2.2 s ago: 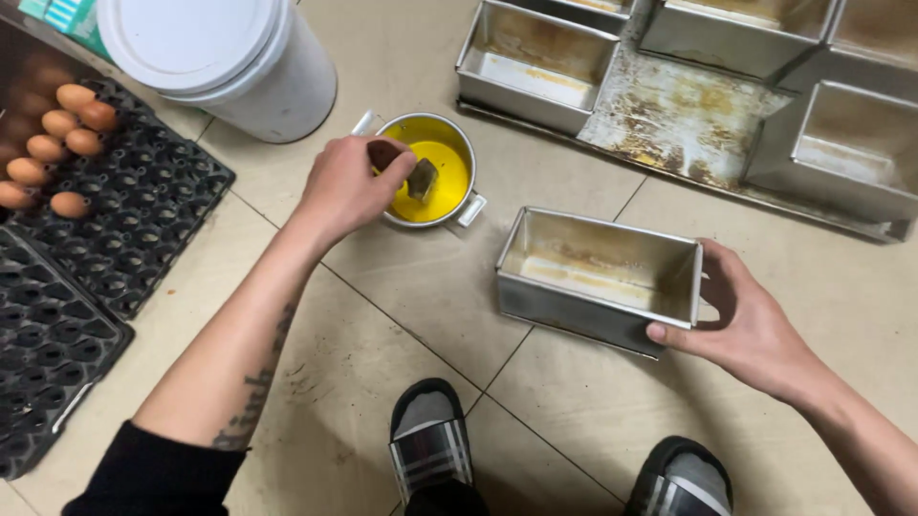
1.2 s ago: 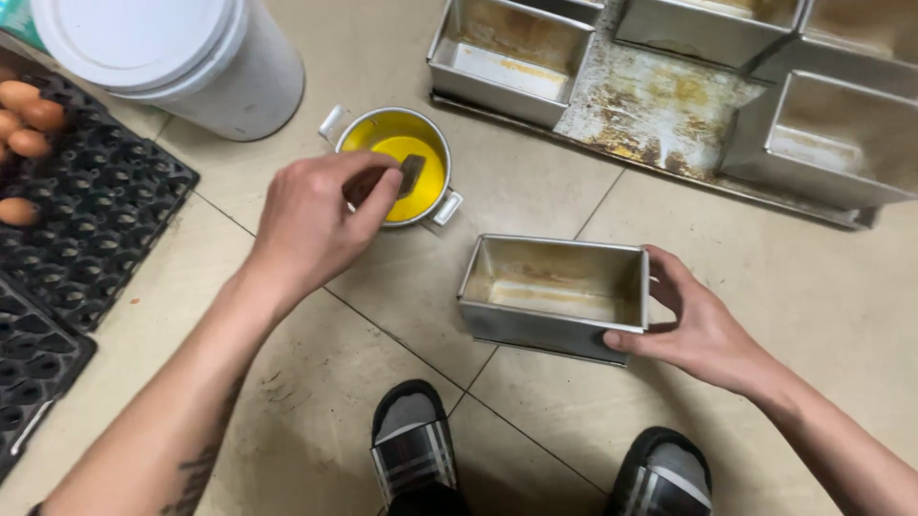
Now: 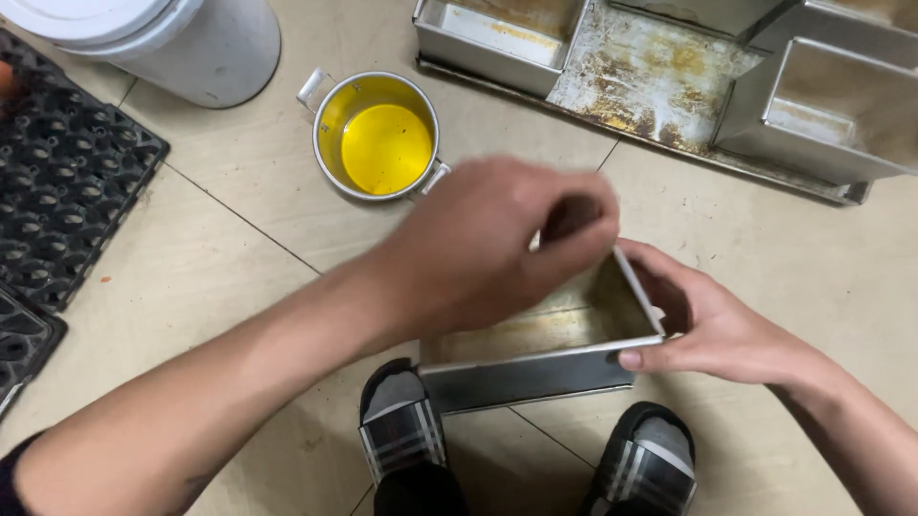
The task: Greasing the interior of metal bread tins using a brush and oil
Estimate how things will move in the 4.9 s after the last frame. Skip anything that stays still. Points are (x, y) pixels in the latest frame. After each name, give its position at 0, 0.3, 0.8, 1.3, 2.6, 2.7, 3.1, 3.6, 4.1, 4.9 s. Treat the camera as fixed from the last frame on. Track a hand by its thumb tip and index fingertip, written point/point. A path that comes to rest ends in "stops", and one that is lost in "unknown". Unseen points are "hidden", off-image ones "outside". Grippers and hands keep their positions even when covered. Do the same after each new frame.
wooden-handled pastry brush: (571, 218) (577, 256) (580, 252) (576, 269) (556, 278) (566, 243) (630, 256) (319, 89) (351, 136) (351, 152)
rectangular metal bread tin: (534, 337) (538, 345) (554, 338) (551, 350) (569, 321) (575, 314) (573, 361) (548, 309) (557, 293) (554, 293)
left hand: (612, 234)/(588, 261) (619, 266)/(601, 278) (620, 268)/(588, 287) (614, 277)/(599, 290) (587, 280)/(555, 316) (608, 247)/(590, 270) (670, 272)/(621, 283) (315, 51)/(323, 62) (349, 127)/(354, 126) (346, 160)/(357, 144)
right hand: (623, 366)/(593, 249) (626, 379)/(590, 258) (635, 366)/(605, 249) (642, 384)/(600, 255) (658, 370)/(634, 237) (660, 357)/(632, 236) (657, 372)/(618, 253) (637, 350)/(614, 247) (632, 332)/(637, 240) (624, 340)/(629, 244)

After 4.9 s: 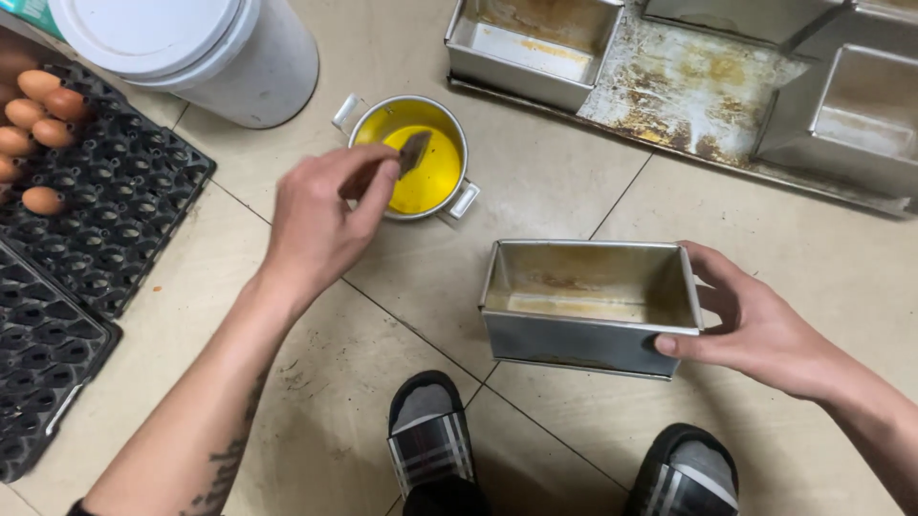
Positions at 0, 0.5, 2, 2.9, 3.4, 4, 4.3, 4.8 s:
wooden-handled pastry brush: (393, 162) (539, 305) (547, 326) (552, 304) (552, 352) (576, 303) (577, 235) (455, 98)
rectangular metal bread tin: (588, 301) (574, 327) (609, 332) (609, 351) (599, 370) (597, 366) (590, 354) (714, 212)
left hand: (388, 169)/(398, 154) (562, 318)/(550, 317) (580, 326)/(558, 343) (571, 311)/(537, 332) (561, 361)/(532, 367) (619, 320)/(584, 360) (630, 259)/(606, 282) (436, 80)/(459, 81)
right hand: (662, 350)/(666, 252) (657, 385)/(644, 253) (706, 386)/(686, 251) (716, 395)/(691, 267) (703, 421)/(665, 275) (693, 396)/(651, 268) (693, 383)/(639, 274) (753, 298)/(801, 143)

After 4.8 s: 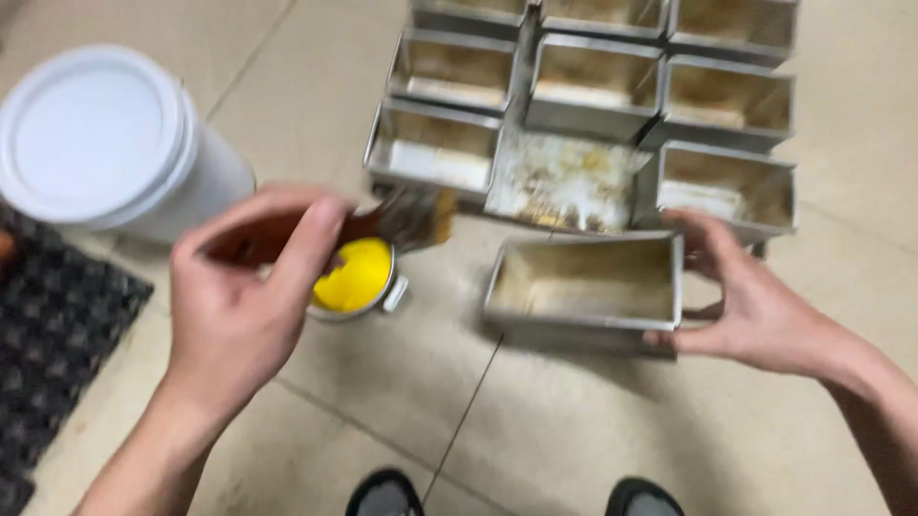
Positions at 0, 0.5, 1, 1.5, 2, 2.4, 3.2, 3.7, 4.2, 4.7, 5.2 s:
wooden-handled pastry brush: (351, 226) (331, 247) (332, 251) (323, 254) (281, 234) (174, 350) (317, 225) (324, 225) (325, 229) (256, 214) (329, 231)
rectangular metal bread tin: (585, 290) (567, 149) (523, 154) stops
rectangular metal bread tin: (594, 86) (594, 86) (594, 86) (594, 86) (594, 86) (582, 64) (552, 290) (540, 289) (548, 285) stops
stained metal baking tray with tins: (581, 122) (581, 122) (581, 122) (574, 108) (562, 96) stops
left hand: (331, 216)/(355, 211) (307, 252)/(315, 241) (307, 253)/(318, 244) (299, 261)/(303, 249) (262, 266)/(262, 232) (144, 393)/(147, 360) (323, 220)/(324, 221) (331, 217)/(335, 223) (332, 223)/(335, 225) (257, 204)/(270, 198) (319, 227)/(348, 221)
right hand: (651, 345)/(662, 209) (619, 207)/(635, 114) (665, 237)/(643, 249) (651, 242)/(626, 250) (620, 109)/(663, 55) (610, 122)/(655, 50) (574, 335)/(645, 259) (562, 340)/(624, 263) (572, 341)/(631, 253) (577, 338)/(637, 252) (579, 350)/(633, 247)

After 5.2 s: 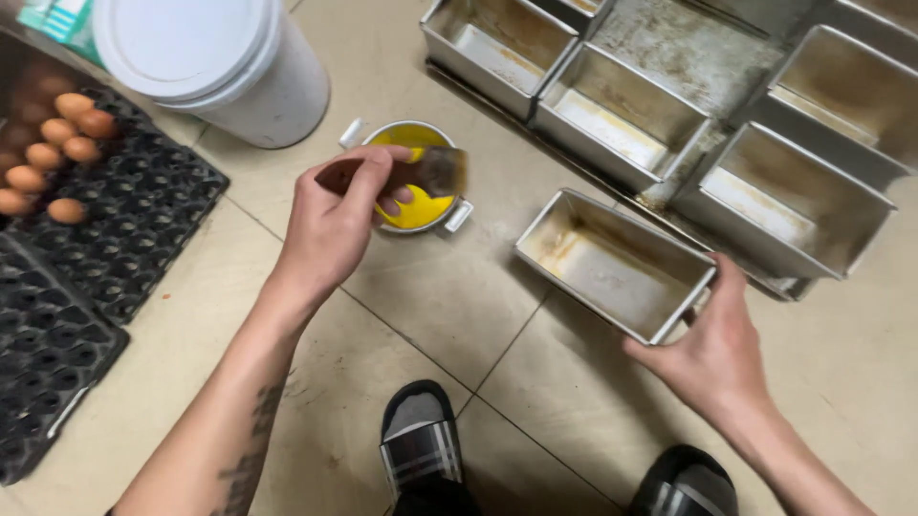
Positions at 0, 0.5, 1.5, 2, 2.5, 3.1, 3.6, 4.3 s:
wooden-handled pastry brush: (400, 172) (556, 275) (626, 278) (618, 287) (611, 293) (603, 295) (576, 262) (594, 245)
rectangular metal bread tin: (614, 267) (584, 273) (590, 266) (597, 270) (610, 267) (610, 258) (609, 258) (596, 259)
left hand: (392, 166)/(420, 164) (585, 270)/(575, 280) (643, 273)/(629, 289) (631, 287)/(605, 316) (629, 284)/(621, 306) (624, 294)/(623, 295) (583, 268)/(580, 272) (577, 262)/(586, 254)
right hand: (625, 343)/(717, 250) (589, 366)/(668, 289) (598, 361)/(697, 274) (608, 358)/(706, 270) (617, 355)/(715, 272) (620, 350)/(722, 270) (614, 347)/(722, 271) (599, 352)/(709, 273)

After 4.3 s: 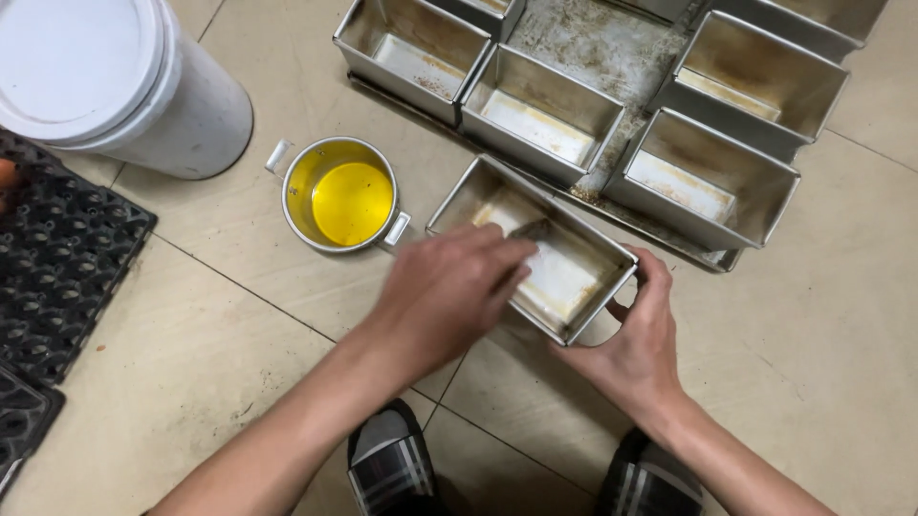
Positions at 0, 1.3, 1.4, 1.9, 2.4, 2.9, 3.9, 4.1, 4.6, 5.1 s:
wooden-handled pastry brush: (522, 238) (556, 288) (477, 258) (496, 234) (517, 308) (529, 296) (573, 274) (620, 276) (297, 190) (339, 196)
rectangular metal bread tin: (534, 251) (531, 254) (535, 256) (535, 252) (527, 255) (528, 265) (650, 296) (650, 286) (570, 258) (561, 262)
left hand: (508, 257)/(516, 248) (530, 296)/(540, 290) (501, 258)/(504, 250) (504, 282)/(515, 270) (533, 299)/(541, 297) (528, 291)/(533, 307) (597, 274)/(609, 269) (627, 293)/(636, 291) (302, 197)/(306, 182) (340, 187)/(341, 186)
right hand: (551, 340)/(637, 250) (556, 345)/(634, 261) (557, 346)/(633, 260) (557, 344)/(635, 258) (555, 344)/(634, 258) (557, 337)/(631, 260) (673, 400)/(763, 281) (666, 386)/(772, 279) (596, 335)/(668, 240) (592, 336)/(662, 231)

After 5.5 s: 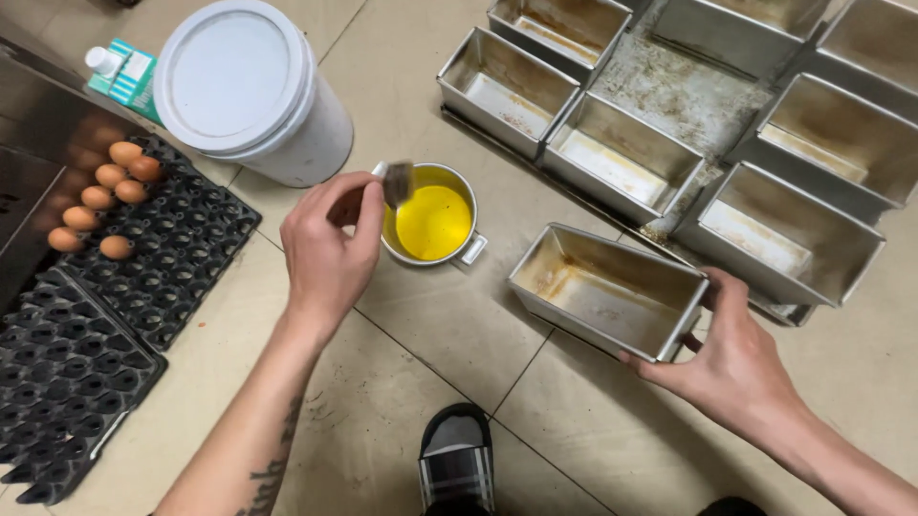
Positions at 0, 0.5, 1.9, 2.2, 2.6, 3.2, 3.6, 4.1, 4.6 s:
wooden-handled pastry brush: (376, 192) (495, 251) (519, 314) (518, 305) (537, 311) (554, 331) (533, 321) (532, 310) (533, 312)
rectangular metal bread tin: (608, 294) (583, 291) (576, 319) (586, 320) (563, 315) (562, 304) (573, 305) (583, 306) (581, 308)
left hand: (378, 192)/(382, 182) (498, 252)/(510, 254) (533, 310)/(539, 290) (537, 302)/(542, 296) (543, 296)/(541, 315) (558, 323)/(549, 326) (545, 318)/(527, 332) (548, 301)/(554, 306) (543, 291)/(552, 289)
right hand: (631, 368)/(708, 273) (616, 369)/(677, 259) (574, 387)/(654, 281) (592, 385)/(661, 277) (591, 398)/(644, 264) (606, 387)/(619, 266) (637, 367)/(630, 258) (611, 394)/(667, 259) (591, 391)/(670, 270)

